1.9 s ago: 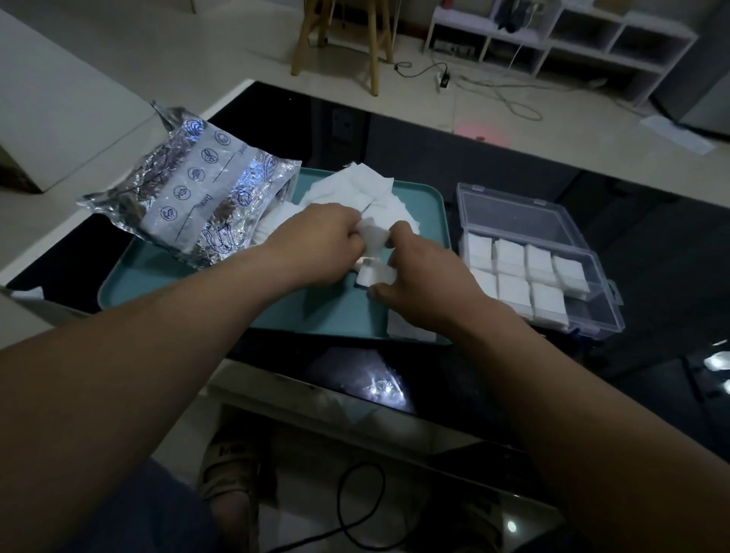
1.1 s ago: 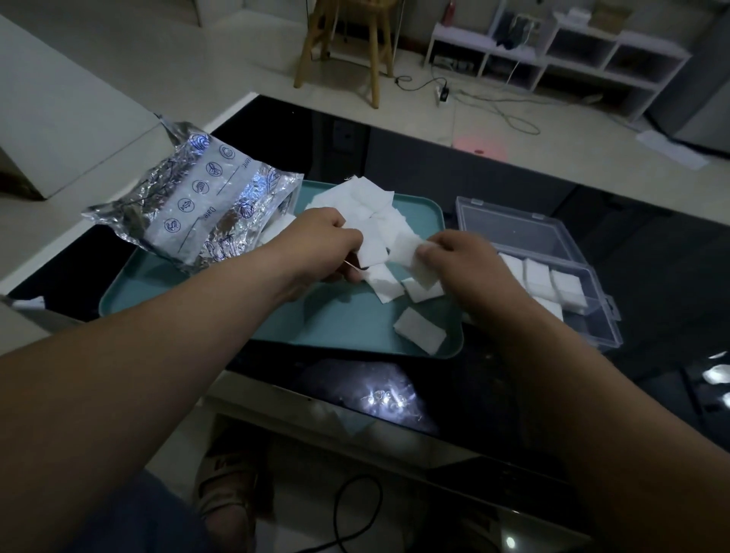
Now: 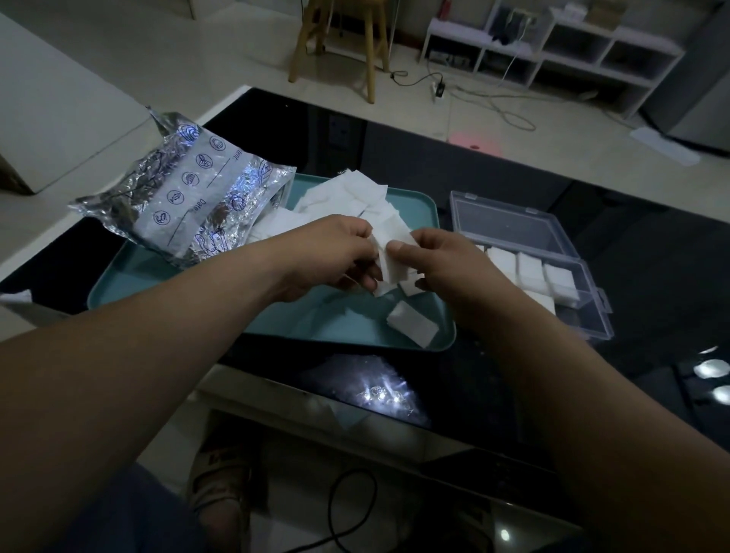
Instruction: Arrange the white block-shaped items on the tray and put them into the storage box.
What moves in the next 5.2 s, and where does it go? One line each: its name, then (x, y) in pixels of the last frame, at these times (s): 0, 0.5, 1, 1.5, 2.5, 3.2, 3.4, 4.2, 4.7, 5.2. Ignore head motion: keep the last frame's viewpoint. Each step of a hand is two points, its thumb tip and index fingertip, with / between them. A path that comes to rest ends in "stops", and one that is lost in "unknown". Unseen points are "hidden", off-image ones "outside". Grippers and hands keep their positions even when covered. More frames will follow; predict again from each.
stack of white cotton pads: (390, 253) (368, 246) (354, 248) (342, 261) (323, 250) (343, 266) (330, 264) (364, 279) (368, 264) (370, 273)
white cotton pad: (412, 324) (412, 324) (412, 324) (412, 324) (412, 324) (412, 324) (412, 324) (385, 285) hidden hidden
white cotton pad: (412, 285) (412, 285) (412, 285) (414, 287) (369, 268) hidden hidden hidden hidden hidden
left hand: (369, 253)/(382, 258) (386, 210)/(409, 237) (383, 214)/(388, 221) (366, 240)/(369, 242) (336, 227)/(332, 216) (370, 239)/(356, 231) (351, 244)/(345, 230) (393, 229)/(405, 245) (389, 223)/(408, 245) (392, 222)/(409, 251)
right hand: (394, 246)/(393, 258) (349, 274)/(377, 242) (392, 224)/(403, 213) (405, 281)/(419, 278) (365, 276)/(389, 264) (370, 257)/(366, 258) (393, 285)/(402, 283) (385, 249)/(390, 266) (365, 293)/(389, 267) (369, 307)/(395, 273)

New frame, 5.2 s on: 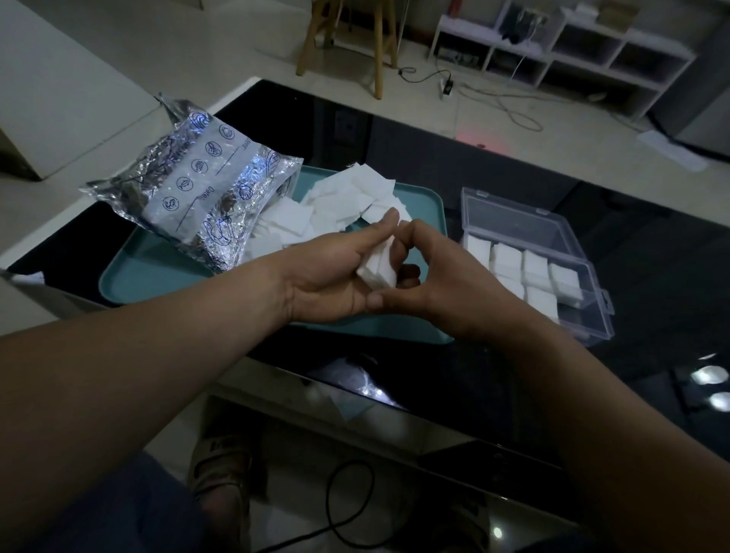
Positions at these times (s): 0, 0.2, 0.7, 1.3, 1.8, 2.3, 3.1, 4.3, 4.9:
stack of white cotton pads: (378, 265) (375, 269) (327, 236) (401, 261) (465, 280) (485, 284) (510, 289) (493, 267) (514, 251)
left hand: (401, 215)/(415, 245) (395, 218)/(403, 247) (339, 210)/(339, 202) (432, 233)/(420, 232) (478, 255)/(483, 262) (499, 223)/(522, 257) (511, 230)/(539, 265) (468, 251)/(499, 248) (487, 267)/(503, 229)
right hand: (376, 298)/(402, 266) (367, 293)/(391, 260) (357, 269)/(356, 239) (414, 252)/(413, 252) (476, 254)/(480, 246) (481, 256)/(482, 249) (469, 307)/(497, 277) (494, 252)/(495, 259) (501, 263)/(511, 261)

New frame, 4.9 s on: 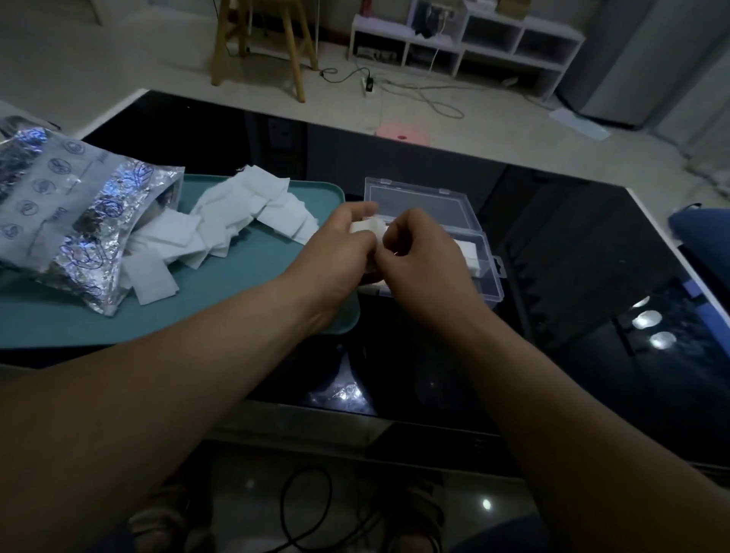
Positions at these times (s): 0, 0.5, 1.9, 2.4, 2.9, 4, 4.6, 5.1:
stack of white cotton pads: (368, 229) (491, 247) (476, 290) (449, 282) stops
loose pile of white cotton pads: (251, 205) (251, 205) (251, 205) (251, 205) (254, 197) (244, 259) (230, 241) (147, 260)
left hand: (369, 250)/(381, 211) (437, 255)/(444, 248) (464, 299)/(467, 278) (427, 282)/(428, 253) (245, 234)/(233, 184) (236, 318)/(238, 215) (257, 266)/(249, 222) (171, 213)/(202, 187)
right hand: (379, 244)/(387, 240) (503, 254)/(507, 243) (491, 277)/(487, 292) (446, 240)/(436, 250) (276, 222)/(288, 180) (276, 289)/(300, 216) (268, 254)/(260, 266) (251, 258)/(232, 222)

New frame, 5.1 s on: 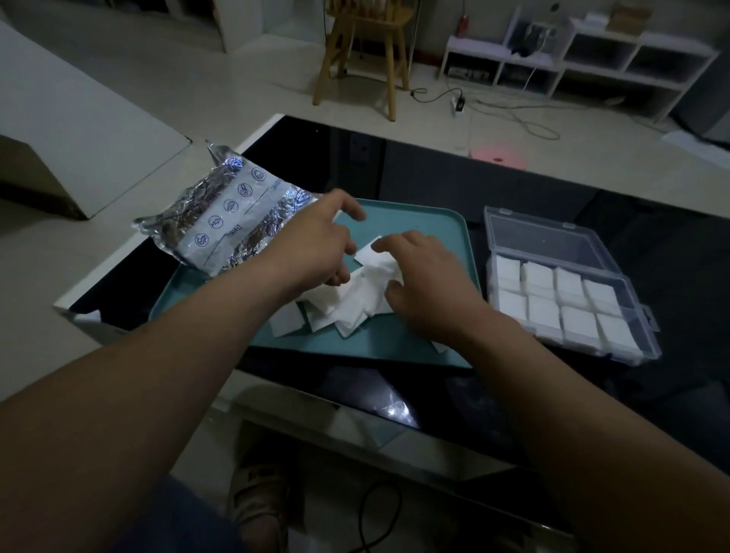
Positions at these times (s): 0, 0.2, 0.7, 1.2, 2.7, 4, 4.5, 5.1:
stack of white cotton pads: hidden (328, 213) (339, 243) (304, 234) (358, 249) (470, 279) (528, 282) (522, 266)
left hand: (336, 237)/(364, 215) (343, 243)/(362, 233) (361, 220)/(387, 246) (348, 216)/(350, 218) (381, 220)/(389, 232) (431, 234)/(463, 249) (459, 246)/(489, 259) (460, 260)/(476, 237)
right hand: (392, 282)/(377, 247) (394, 260)/(384, 259) (382, 246)/(368, 237) (410, 263)/(390, 264) (413, 240)/(406, 250) (412, 306)/(444, 275) (434, 303)/(466, 273) (483, 257)/(479, 256)

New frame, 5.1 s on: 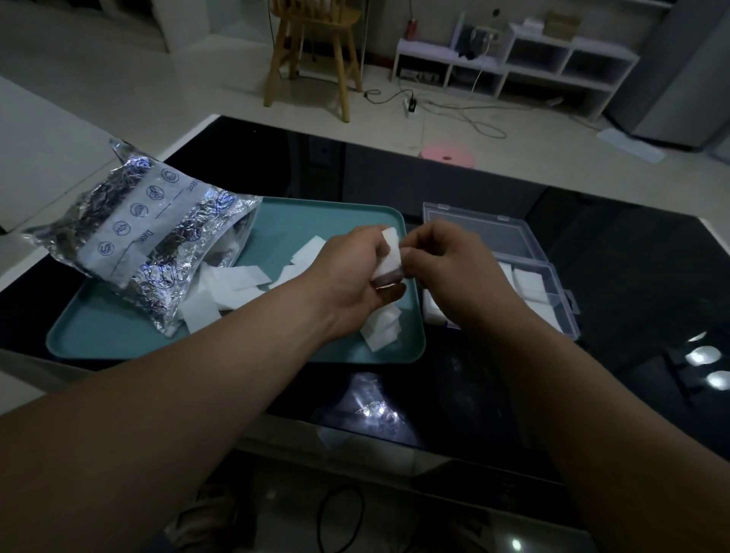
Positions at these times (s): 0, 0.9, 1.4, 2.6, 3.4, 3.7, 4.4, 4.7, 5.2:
stack of white cotton pads: (388, 255) (449, 235) (447, 245) (414, 249) stops
stack of white cotton pads: hidden hidden hidden (339, 268) (342, 256) (343, 265) (347, 262) (351, 260) (351, 267)
left hand: (383, 256)/(401, 231) (419, 258)/(434, 249) (431, 265)/(441, 259) (313, 269)/(320, 265) (326, 225)/(338, 234) (340, 238)/(349, 234) (334, 238)/(337, 248) (337, 229)/(343, 241) (343, 228)/(348, 221)
right hand: (405, 251)/(402, 250) (459, 258)/(459, 252) (446, 266)/(452, 262) (357, 260)/(348, 260) (362, 238)/(358, 241) (349, 244)/(352, 245) (362, 239)/(358, 241) (362, 240)/(362, 241) (354, 245)/(353, 247)

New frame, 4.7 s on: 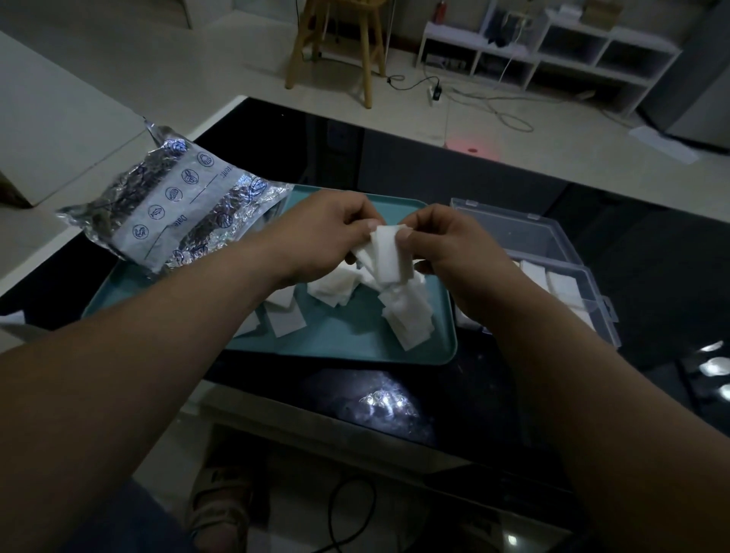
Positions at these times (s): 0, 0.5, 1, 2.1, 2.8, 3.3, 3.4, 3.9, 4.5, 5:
stack of white cotton pads: (387, 255) (386, 264) (382, 232) (388, 272) (419, 258) (483, 247) (496, 234) (519, 259) (516, 270) (505, 272)
left hand: (374, 223)/(379, 236) (381, 223)/(385, 215) (378, 239)/(408, 226) (398, 202)/(432, 246) (414, 227)/(447, 242) (472, 253)/(482, 227) (484, 242)/(494, 216) (493, 271)/(495, 267) (502, 279)/(506, 273) (494, 257)/(498, 251)
right hand: (399, 235)/(399, 236) (391, 241)/(390, 243) (366, 259)/(392, 231) (364, 301)/(398, 259) (427, 251)/(434, 263) (486, 252)/(502, 248) (499, 245)/(516, 242) (524, 258)/(535, 249) (520, 267)/(523, 254) (515, 241)/(508, 239)

